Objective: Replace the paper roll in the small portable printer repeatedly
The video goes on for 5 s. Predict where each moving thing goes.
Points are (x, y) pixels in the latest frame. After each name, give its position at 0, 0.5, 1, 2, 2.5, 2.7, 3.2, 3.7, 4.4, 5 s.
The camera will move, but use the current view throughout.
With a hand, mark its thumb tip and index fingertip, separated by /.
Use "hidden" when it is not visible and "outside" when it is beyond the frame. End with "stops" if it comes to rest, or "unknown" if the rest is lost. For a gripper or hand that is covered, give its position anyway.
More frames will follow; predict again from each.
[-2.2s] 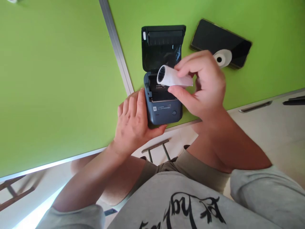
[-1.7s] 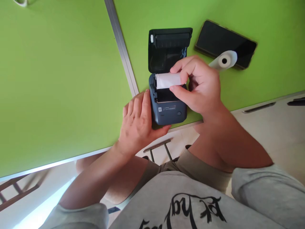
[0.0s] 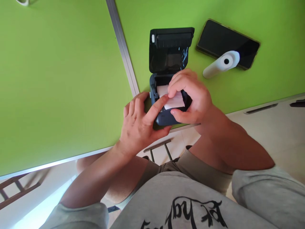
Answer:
thin paper roll with wide black core: (169, 94) (166, 88) (169, 91) (170, 97) (172, 98) (173, 107) stops
left hand: (166, 124)/(165, 96) (168, 125)/(164, 102) (174, 132)/(165, 94) (166, 123)/(168, 115) (167, 123)/(170, 114) (167, 123)/(169, 115) (168, 122)/(169, 98) (174, 122)/(162, 93) (171, 130)/(155, 86) (171, 129)/(157, 90)
right hand: (169, 111)/(169, 100) (176, 89)/(178, 94) (172, 96)/(172, 94) (187, 80)/(188, 72) unknown

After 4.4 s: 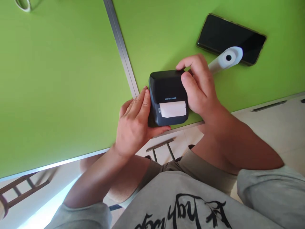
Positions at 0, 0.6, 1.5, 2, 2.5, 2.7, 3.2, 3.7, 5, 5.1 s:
thin paper roll with wide black core: (173, 109) (173, 109) (170, 95) (169, 94) (246, 68) (215, 85) (199, 85) (203, 83) stops
white paper roll with narrow core: (225, 60) (225, 60) (225, 60) (225, 60) (225, 60) (225, 60) (225, 60) (223, 61) (176, 85) (175, 82)
right hand: (183, 75)/(174, 75) (184, 81)/(177, 72) (177, 84)/(173, 87) (173, 87)/(165, 88) (240, 56)/(213, 37) (205, 88)/(209, 71) (193, 94)/(194, 79) (223, 73)/(238, 34) (176, 85)/(169, 85) (175, 82)/(169, 83)

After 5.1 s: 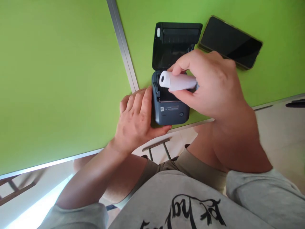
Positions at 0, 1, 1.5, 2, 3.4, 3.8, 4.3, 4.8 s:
white paper roll with narrow core: (178, 81) (172, 96) (172, 96) (174, 109) stops
left hand: (175, 127)/(153, 88) (168, 123)/(165, 104) (167, 122)/(166, 104) (168, 123)/(168, 96) (174, 125)/(167, 95) (175, 127)/(164, 95) (178, 127)/(156, 83) (175, 129)/(153, 87)
right hand: (178, 82)/(172, 82) (206, 62)/(200, 51) (228, 46)/(224, 20) (191, 102)/(198, 111) (179, 95)/(207, 104) (182, 97)/(205, 104) (193, 60)/(185, 54) (178, 86)/(176, 73)

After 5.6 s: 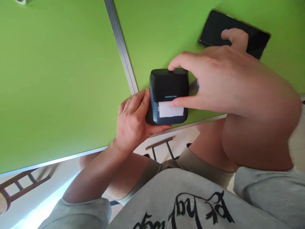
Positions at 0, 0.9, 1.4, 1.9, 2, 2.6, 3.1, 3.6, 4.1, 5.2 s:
thin paper roll with wide black core: (194, 85) (194, 85) (194, 85) (194, 85) (194, 85) (194, 85) (204, 82) (201, 78) (174, 76) (169, 91)
white paper roll with narrow core: (171, 109) (170, 89) (170, 89) (260, 22) (238, 41) (230, 53) stops
left hand: (172, 128)/(153, 89) (173, 125)/(151, 87) (173, 126)/(151, 87) (173, 127)/(150, 87) (173, 126)/(150, 87) (172, 124)/(151, 87) (172, 124)/(149, 88) (173, 124)/(148, 89) (172, 124)/(150, 87) (167, 121)/(164, 101)
right hand: (172, 97)/(174, 79) (182, 74)/(174, 82) (185, 81)/(172, 81) (240, 30)/(217, 9) (228, 43)/(215, 31) (237, 63)/(246, 40) (195, 89)/(200, 73) (194, 85)/(195, 74) (176, 82)/(176, 77) (184, 97)/(180, 100)

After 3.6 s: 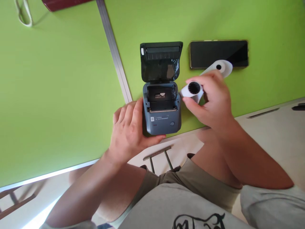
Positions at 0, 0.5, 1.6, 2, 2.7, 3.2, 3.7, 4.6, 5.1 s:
thin paper roll with wide black core: (192, 90) (164, 90) (161, 103) (163, 105) (164, 118) (164, 118) (164, 118) (164, 118) (162, 101)
left hand: (167, 135)/(143, 100) (167, 135)/(144, 99) (162, 131)/(158, 112) (161, 131)/(159, 116) (160, 129)/(159, 107) (163, 131)/(145, 100) (166, 136)/(146, 103) (168, 136)/(144, 99) (168, 136)/(146, 98)
right hand: (186, 97)/(185, 87) (168, 95)/(166, 90) (175, 109)/(172, 112) (182, 90)/(186, 62) (162, 99)/(163, 87) (166, 96)/(161, 84) (170, 91)/(165, 73) (178, 77)/(180, 85) (160, 99)/(163, 99)

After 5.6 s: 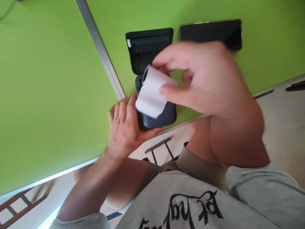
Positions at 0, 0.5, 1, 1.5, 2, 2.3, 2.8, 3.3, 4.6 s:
thin paper roll with wide black core: (158, 83) (198, 78) (185, 77) (181, 78) stops
white paper roll with narrow core: (207, 56) (207, 56) (207, 56) (207, 56) (209, 57) (165, 70) (159, 84) (154, 94) (162, 110)
left hand: (164, 128)/(139, 93) (164, 127)/(139, 92) (164, 127)/(138, 93) (165, 128)/(138, 93) (164, 126)/(137, 93) (165, 127)/(137, 93) (165, 128)/(139, 93) (166, 128)/(139, 92) (162, 127)/(156, 96)
right hand: (163, 84)/(155, 72) (187, 81)/(190, 72) (174, 84)/(178, 75) (197, 80)/(206, 62) (197, 68)/(219, 32) (176, 77)/(168, 50) (163, 87)/(156, 89) (156, 87)/(163, 101) (208, 45)/(199, 50)

